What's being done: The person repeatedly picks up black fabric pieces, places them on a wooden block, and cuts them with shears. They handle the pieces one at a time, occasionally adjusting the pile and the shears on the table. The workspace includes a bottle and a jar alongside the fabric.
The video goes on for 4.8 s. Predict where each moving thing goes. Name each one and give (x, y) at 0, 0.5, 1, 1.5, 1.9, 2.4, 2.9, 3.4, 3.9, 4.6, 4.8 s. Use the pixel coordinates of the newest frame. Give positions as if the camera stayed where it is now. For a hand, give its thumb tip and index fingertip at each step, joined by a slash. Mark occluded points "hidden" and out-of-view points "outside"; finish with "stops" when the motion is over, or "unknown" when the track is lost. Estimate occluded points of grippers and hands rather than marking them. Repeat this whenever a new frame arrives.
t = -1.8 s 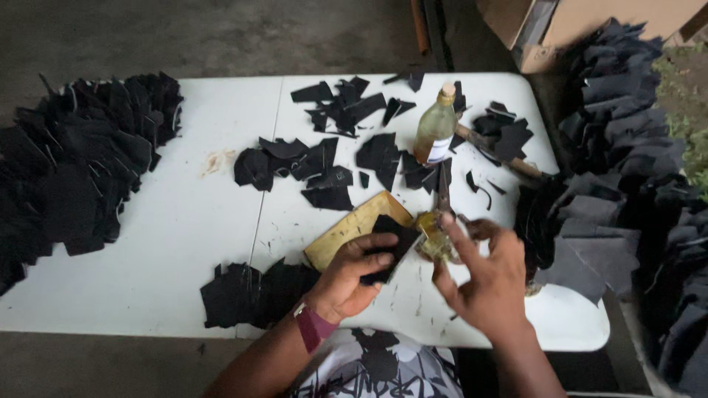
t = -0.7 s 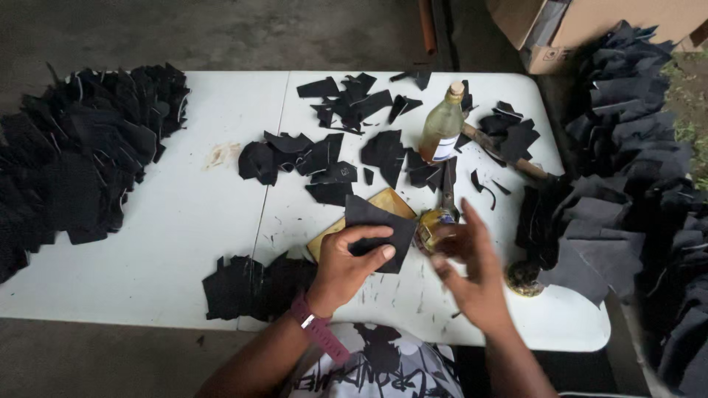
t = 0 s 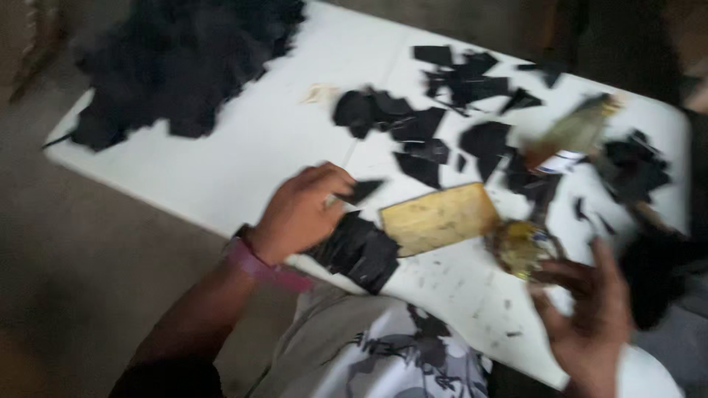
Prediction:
small glass glue jar: (524, 249) (524, 249) (524, 249) (505, 257) (535, 260) (576, 293) (595, 308) (547, 298) (512, 280) (491, 223) (498, 238)
crusty yellow jar lid: (621, 334) (621, 334) (621, 334) (588, 318) (606, 290) (645, 317) (668, 322) (601, 297) (566, 269) (518, 198) (525, 220)
small black fabric piece: (358, 191) (273, 234) hidden hidden hidden hidden hidden hidden hidden hidden hidden
left hand: (340, 203)/(343, 192) (271, 261)/(273, 224) (455, 244)/(516, 235) (479, 261)/(515, 241) (506, 270)/(543, 238) (545, 326)/(558, 279) (580, 359)/(563, 299) (534, 327)/(515, 291) (515, 309)/(514, 293) (483, 247)/(492, 235) (491, 265)/(500, 247)
right hand: (531, 291)/(600, 242) (542, 311)/(589, 277) (562, 348)/(602, 312) (572, 333)/(589, 295) (593, 313)/(634, 283) (588, 349)/(634, 320) (617, 349)/(650, 311) (555, 314)/(591, 280) (529, 278)/(552, 266) (634, 361)/(706, 359) (695, 364)/outside

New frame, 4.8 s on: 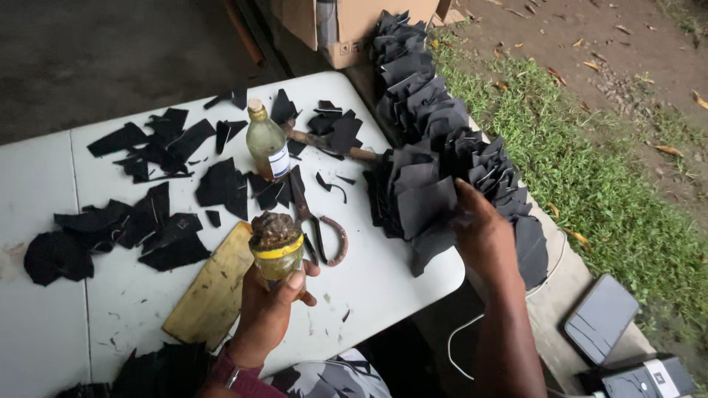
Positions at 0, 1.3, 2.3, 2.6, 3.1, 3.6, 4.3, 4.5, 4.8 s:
small glass glue jar: (278, 256) (325, 161) stops
crusty yellow jar lid: (275, 233) (326, 149) stops
large notched black fabric piece: (434, 243) (440, 265) (362, 231) (356, 228) (365, 264) (350, 255) (427, 206) hidden hidden
rectangular black fabric piece: (426, 205) (426, 205) (426, 205) (436, 209) (371, 236) (345, 217) (424, 182) (418, 176) (418, 176)
left hand: (299, 275)/(301, 252) (345, 171)/(318, 149) (340, 243)/(336, 230) (338, 244)/(336, 228) (341, 249)/(351, 235) (328, 241)/(334, 231) (405, 185)/(386, 169) (396, 176)/(363, 147) (385, 174)/(367, 163)
right hand: (453, 220)/(460, 175) (470, 263)/(477, 219) (462, 243)/(499, 205) (416, 251)/(467, 207) (393, 299)/(398, 263) (418, 264)/(452, 227) (443, 230)/(474, 208) (430, 212)/(458, 194) (431, 182)/(448, 163)

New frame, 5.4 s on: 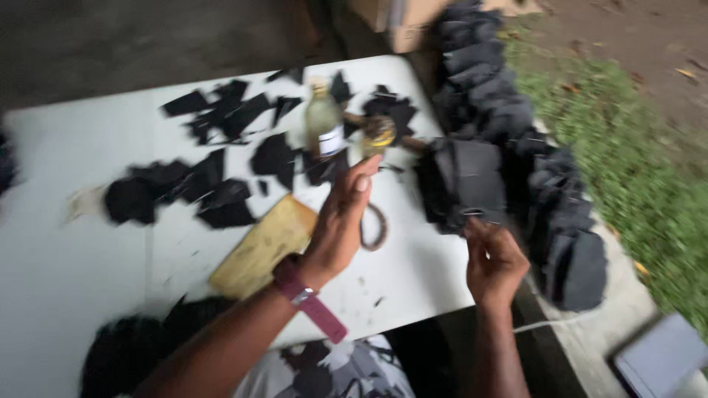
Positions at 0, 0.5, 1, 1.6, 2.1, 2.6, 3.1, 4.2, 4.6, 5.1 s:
yellowish wooden block: (263, 248) (263, 248) (263, 248) (263, 248) (263, 248) (309, 259) (314, 254) (318, 226) stops
large rusty shears: (360, 210) (360, 210) (360, 210) (360, 210) (358, 197) (380, 188) (385, 184) stops
row of overlapping small black fabric pieces: (155, 345) (155, 345) (155, 345) (155, 345) (155, 345) (155, 345) (184, 344) (228, 295) (199, 303) (188, 296)
left hand: (359, 183)/(371, 160) (168, 268)/(209, 249) (161, 313)/(173, 284) (165, 396)/(50, 349) (286, 318)/(258, 262) (296, 260)/(294, 209) (236, 392)/(196, 310) (245, 326)/(220, 278) (248, 342)/(219, 272) (269, 318)/(248, 249)
right hand: (471, 229)/(474, 222) (366, 265)/(365, 264) (375, 259)/(380, 259) (331, 295)/(329, 239) (367, 246)/(370, 199) (407, 238)/(414, 195) (337, 279)/(338, 219) (299, 288)/(291, 238) (315, 278)/(310, 222) (290, 312)/(263, 250)

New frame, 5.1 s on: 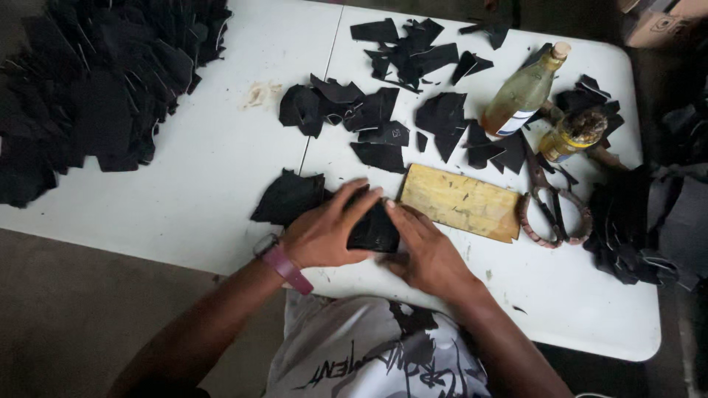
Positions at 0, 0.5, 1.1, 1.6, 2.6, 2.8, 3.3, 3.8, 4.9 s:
yellowish wooden block: (460, 203) (460, 203) (460, 203) (460, 203) (462, 196) (460, 197) (450, 199) (463, 190) (453, 231)
row of overlapping small black fabric pieces: (329, 213) (327, 210) (302, 186) (302, 214) stops
squarish black fabric piece: hidden hidden (356, 226) (355, 217) (442, 223) (451, 223) (444, 190) (438, 181) (430, 234)
left hand: (371, 262)/(378, 193) (339, 279)/(343, 203) (319, 191)/(323, 171) (312, 210)/(301, 188) (417, 191)/(429, 165) (415, 195)/(423, 170) (415, 191)/(425, 176) (421, 199)/(416, 197) (407, 232)/(408, 224)
right hand: (387, 266)/(393, 200) (383, 255)/(359, 231) (368, 179)/(352, 121) (363, 249)/(367, 191) (481, 222)/(515, 172) (491, 226)/(523, 179) (478, 206)/(509, 173) (473, 207)/(526, 171) (459, 227)/(478, 178)

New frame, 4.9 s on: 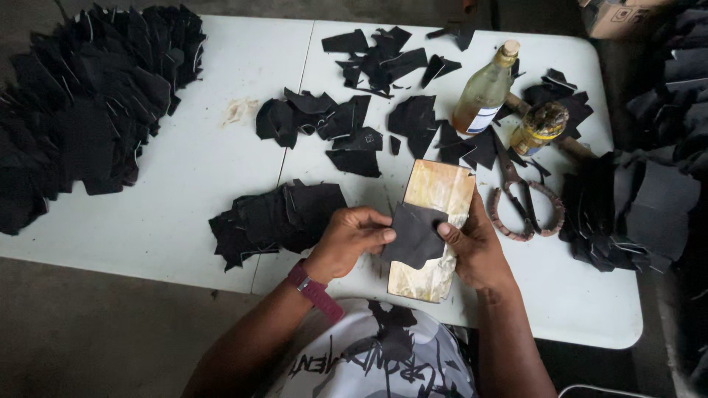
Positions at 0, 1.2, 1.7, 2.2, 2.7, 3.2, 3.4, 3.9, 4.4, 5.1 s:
yellowish wooden block: (431, 230) (431, 223) (430, 228) (415, 232) stops
squarish black fabric piece: (415, 234) (420, 224) (418, 227) (388, 212) (417, 188) (418, 184) (418, 177) stops
left hand: (392, 234)/(393, 226) (397, 223)/(394, 221) (397, 220)/(400, 218) (376, 211)/(368, 216) (402, 182)/(402, 188) (401, 178)/(404, 179) (401, 175)/(400, 184) (399, 176)/(398, 184) (397, 176)/(396, 177) (397, 178)/(397, 177)
right hand: (438, 226)/(456, 177) (461, 221)/(458, 176) (444, 221)/(470, 177) (432, 270)/(456, 219) (427, 269)/(427, 240) (416, 236)/(424, 218) (424, 248)/(426, 232) (420, 255)/(431, 228) (413, 256)/(411, 236) (411, 258)/(416, 239)

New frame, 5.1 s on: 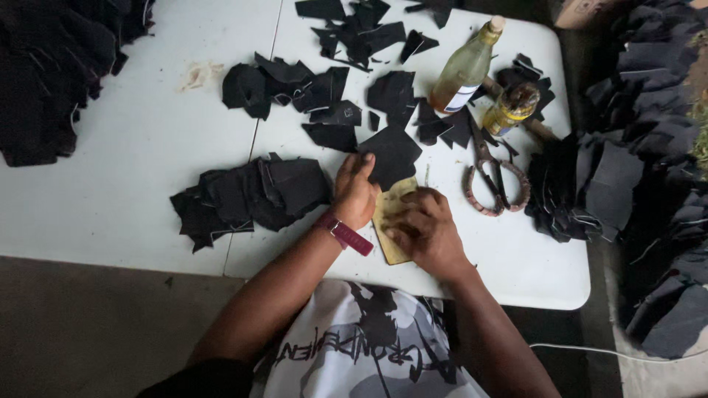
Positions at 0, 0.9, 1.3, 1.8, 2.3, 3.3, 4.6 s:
yellowish wooden block: (396, 208) (396, 208) (396, 208) (396, 208) (424, 180) (416, 182) (259, 142)
squarish black fabric piece: (389, 156) (390, 155) (389, 155) (388, 156) (395, 174) (400, 180) (247, 153)
left hand: (370, 157)/(370, 156) (369, 153)/(372, 153) (368, 154)/(367, 156) (367, 154)/(371, 152) (371, 167)/(370, 172) (384, 167)/(377, 174) (252, 155)/(251, 141)
right hand: (387, 235)/(391, 217) (385, 252)/(381, 227) (381, 251)/(381, 232) (403, 239)/(426, 212) (425, 203)/(428, 188) (422, 201)/(423, 181) (412, 217)/(413, 225)

